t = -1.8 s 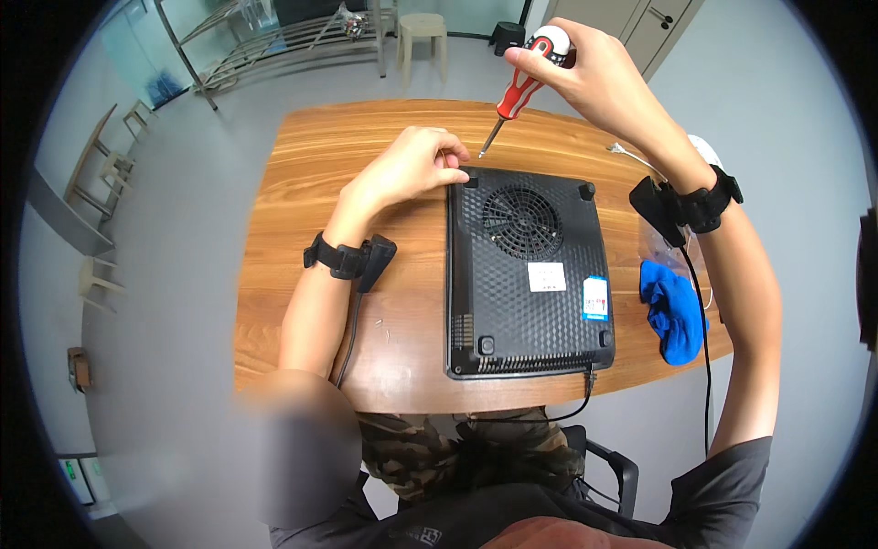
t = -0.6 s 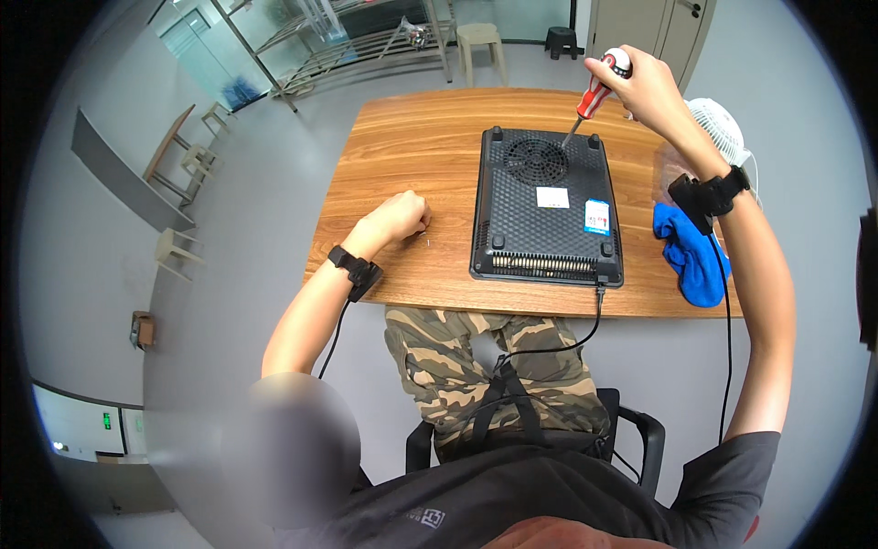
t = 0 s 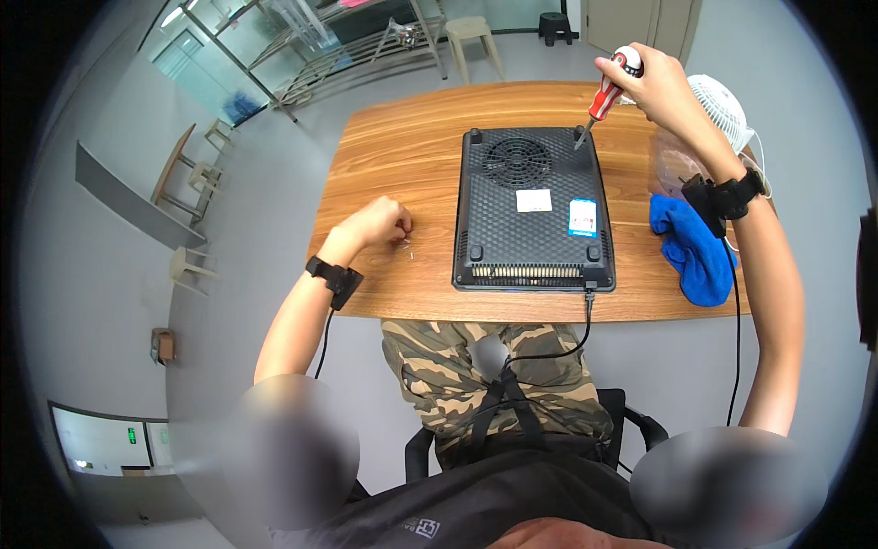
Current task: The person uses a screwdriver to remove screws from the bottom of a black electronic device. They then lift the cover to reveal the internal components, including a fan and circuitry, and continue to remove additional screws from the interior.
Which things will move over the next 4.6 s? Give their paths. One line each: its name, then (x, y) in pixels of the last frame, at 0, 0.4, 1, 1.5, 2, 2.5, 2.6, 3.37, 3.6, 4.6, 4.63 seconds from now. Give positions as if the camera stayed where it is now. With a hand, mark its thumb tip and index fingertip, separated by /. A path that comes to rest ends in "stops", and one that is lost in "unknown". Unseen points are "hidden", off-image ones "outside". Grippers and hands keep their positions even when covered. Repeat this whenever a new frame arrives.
red and white screwdriver: (604, 100) (623, 88) (594, 90) (587, 92) (585, 94) stops
left hand: (401, 234)/(405, 228) (528, 119)/(527, 109) (593, 93)/(590, 94) (582, 96)/(578, 95) (588, 100)/(581, 94) (591, 102)/(583, 100) stops
right hand: (596, 63)/(621, 72) (611, 60)/(632, 67) (578, 70)/(595, 69) (573, 73)/(589, 72) (571, 81)/(585, 79) (566, 77)/(593, 82) (566, 72)/(587, 74) (577, 75)/(583, 72) (577, 81)/(578, 73) stops

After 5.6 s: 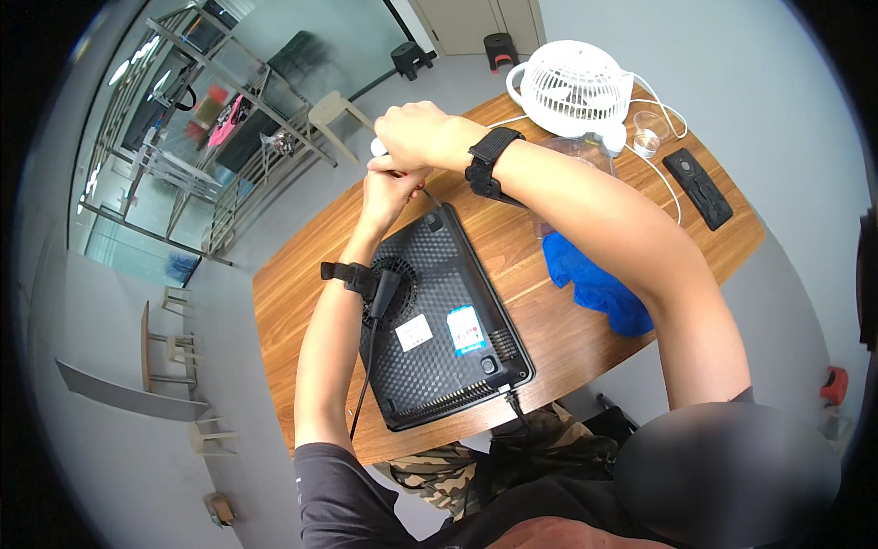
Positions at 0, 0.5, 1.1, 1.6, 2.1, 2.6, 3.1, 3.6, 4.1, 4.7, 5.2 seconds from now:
left hand: (426, 170)/(422, 176) (424, 180)/(421, 180) (425, 181)/(417, 178) (424, 183)/(417, 173) (434, 179)/(418, 173) (418, 178)/(412, 180) (422, 179)/(412, 180) (422, 178)/(417, 175) (421, 180)/(419, 176) (423, 180)/(411, 177) (417, 178)/(403, 169)
right hand: (381, 170)/(404, 146) (392, 173)/(397, 155) (408, 160)/(397, 158) (388, 169)/(396, 151) (395, 162)/(402, 150) (395, 169)/(402, 151) (389, 164)/(394, 147) (394, 152)/(398, 150) (391, 164)/(389, 149) (387, 166)/(385, 143) (381, 158)/(383, 141)

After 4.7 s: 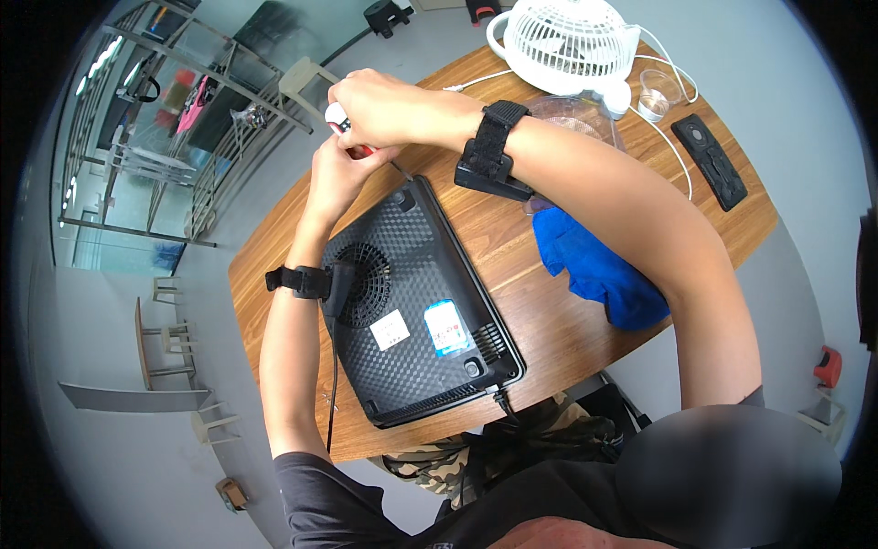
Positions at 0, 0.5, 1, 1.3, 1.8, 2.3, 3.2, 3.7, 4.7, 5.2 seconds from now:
red and white screwdriver: (365, 145) (359, 138) (333, 158) (300, 205) (372, 318) (463, 330) (502, 299) (500, 311) (496, 339) (496, 339)
small silver screw: hidden (411, 176) (393, 180) (380, 199) hidden hidden hidden hidden hidden hidden
left hand: (392, 151)/(379, 147) (384, 148)/(369, 138) (395, 192)/(386, 178) (378, 208)/(371, 202) (318, 373)/(312, 371) (334, 372)/(324, 369) (324, 380)/(317, 375) (346, 348)/(340, 347) (364, 317)/(353, 311) (364, 318)/(355, 316)
right hand: (348, 139)/(344, 113) (339, 131)/(342, 110) (309, 143)/(312, 107) (296, 157)/(304, 118) (437, 164)/(463, 129) (525, 209)/(549, 183) (553, 254)/(559, 219) (477, 270)/(502, 237) (441, 273)/(481, 256) (434, 269)/(478, 254)

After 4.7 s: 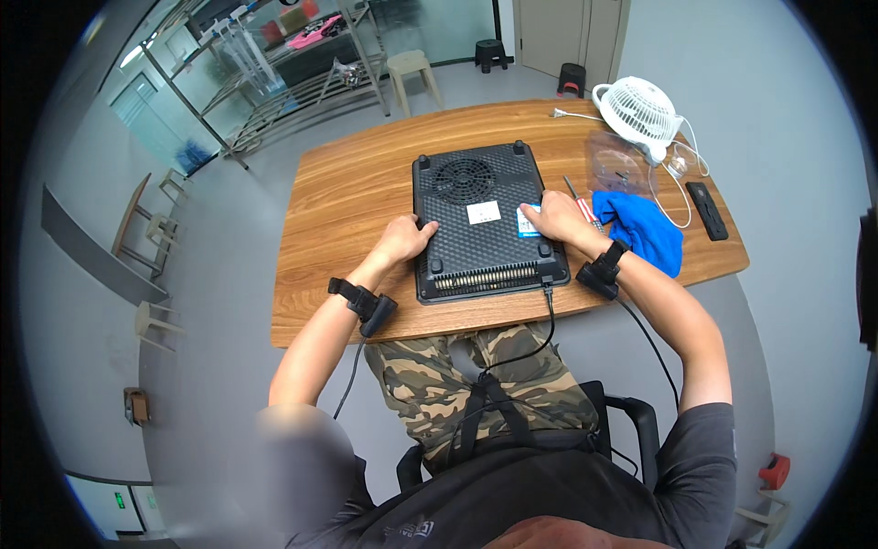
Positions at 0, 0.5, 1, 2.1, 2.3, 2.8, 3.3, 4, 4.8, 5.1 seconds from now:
black induction cooker housing with cord: (486, 218) (485, 216) (486, 219) (484, 215) (485, 208) (454, 191) (381, 182) (356, 196) (479, 205) (481, 217)
left hand: (436, 222)/(417, 224) (436, 224)/(417, 228) (438, 254)/(423, 244) (426, 261)/(414, 256) (422, 258)/(417, 256) (455, 162)/(432, 170) (376, 135)/(354, 162) (311, 162)/(308, 184) (405, 221)/(413, 221) (415, 236)/(422, 238)
right hand: (520, 207)/(545, 214) (516, 202)/(543, 212) (522, 212)/(545, 205) (519, 203)/(535, 200) (527, 174)/(538, 180) (505, 134)/(491, 130) (411, 136)/(406, 132) (407, 212)/(417, 222) (545, 190)/(548, 195) (544, 206)/(551, 209)

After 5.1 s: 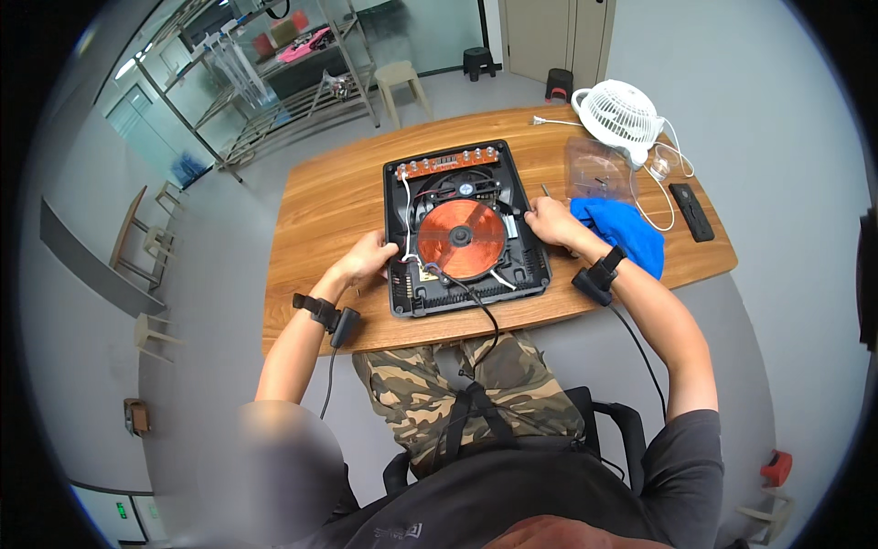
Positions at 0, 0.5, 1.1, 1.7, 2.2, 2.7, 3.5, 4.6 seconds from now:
red and white screwdriver: (547, 196) (547, 196) (562, 217) (558, 170) (511, 162) (499, 164) stops
left hand: (397, 248)/(405, 249) (398, 245)/(403, 244) (397, 242)/(386, 243) (400, 216)/(387, 218) (504, 188)/(507, 164) (504, 183)/(511, 171) (505, 184)/(509, 174) (512, 180)/(496, 169)
right hand: (524, 214)/(532, 217) (525, 216)/(533, 218) (566, 234)/(579, 219) (572, 172)/(582, 162) (497, 152)/(521, 141) (483, 156)/(508, 149) (483, 158)/(506, 145) (484, 149)/(498, 128)

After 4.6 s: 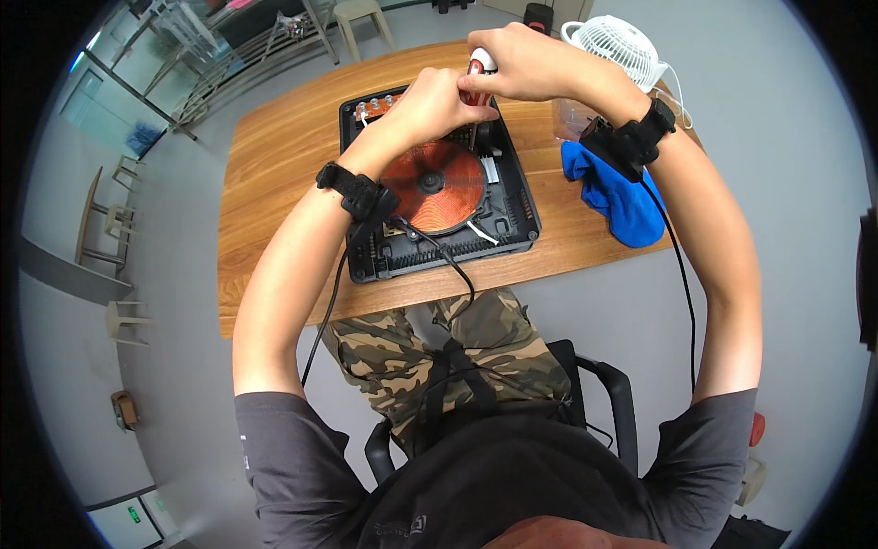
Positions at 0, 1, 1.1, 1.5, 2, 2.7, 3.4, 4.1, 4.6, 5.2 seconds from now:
red and white screwdriver: (477, 93) (467, 101) (471, 100) (472, 101) (462, 105) (467, 106) (462, 106) (465, 104) (457, 100) (467, 98)
left hand: (493, 117)/(473, 104) (486, 124)/(484, 94) (481, 125)/(474, 104) (486, 118)/(475, 106) (469, 112)/(467, 100) (473, 111)/(467, 101) (482, 115)/(477, 107) (476, 114)/(471, 106) (470, 106)/(458, 99) (478, 105)/(460, 100)
right hand: (461, 80)/(477, 56) (452, 81)/(468, 72) (462, 85)/(475, 70) (466, 77)/(489, 72) (440, 85)/(462, 58) (444, 78)/(467, 63) (438, 83)/(464, 62) (438, 81)/(467, 63) (437, 81)/(463, 59) (447, 73)/(474, 50)

